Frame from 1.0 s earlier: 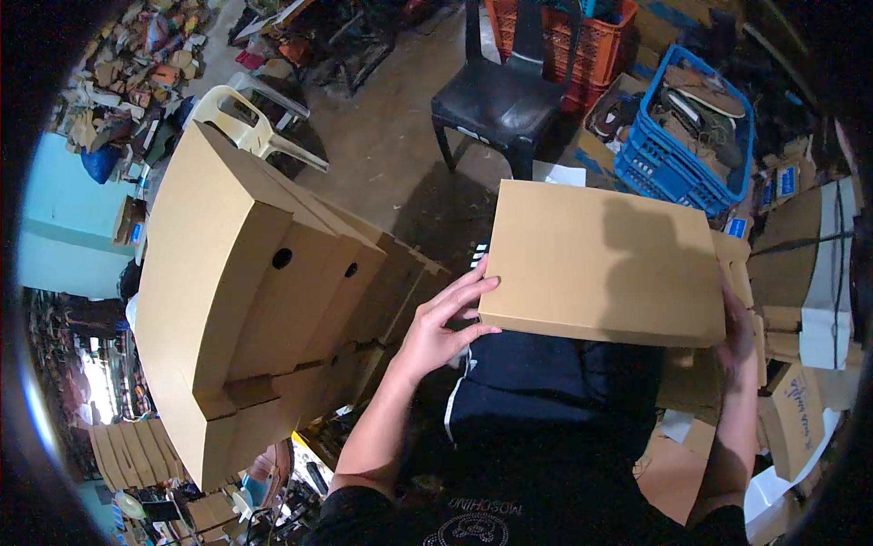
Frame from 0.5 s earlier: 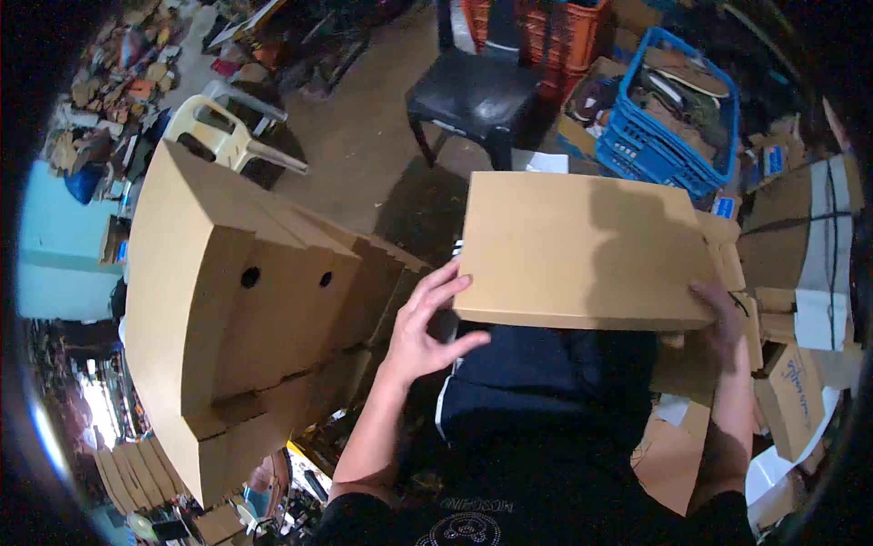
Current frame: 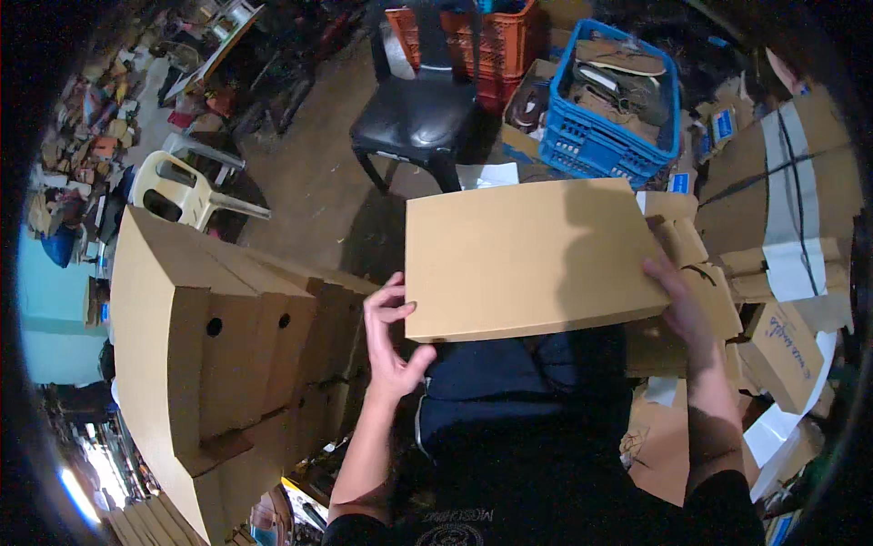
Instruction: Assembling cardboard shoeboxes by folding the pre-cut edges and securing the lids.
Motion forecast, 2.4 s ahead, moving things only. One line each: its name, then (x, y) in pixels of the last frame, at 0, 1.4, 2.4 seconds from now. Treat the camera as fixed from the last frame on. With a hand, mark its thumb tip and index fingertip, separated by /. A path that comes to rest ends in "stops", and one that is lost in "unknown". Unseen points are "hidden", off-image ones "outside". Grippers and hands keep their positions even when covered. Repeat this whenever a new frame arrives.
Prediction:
brown cardboard shoebox: (532, 259) (521, 254) (511, 196)
left hand: (440, 341)/(410, 303) (427, 255)/(424, 236) (468, 301)/(424, 276)
right hand: (649, 263)/(642, 230) (612, 286)/(623, 234) (525, 322)/(561, 250)

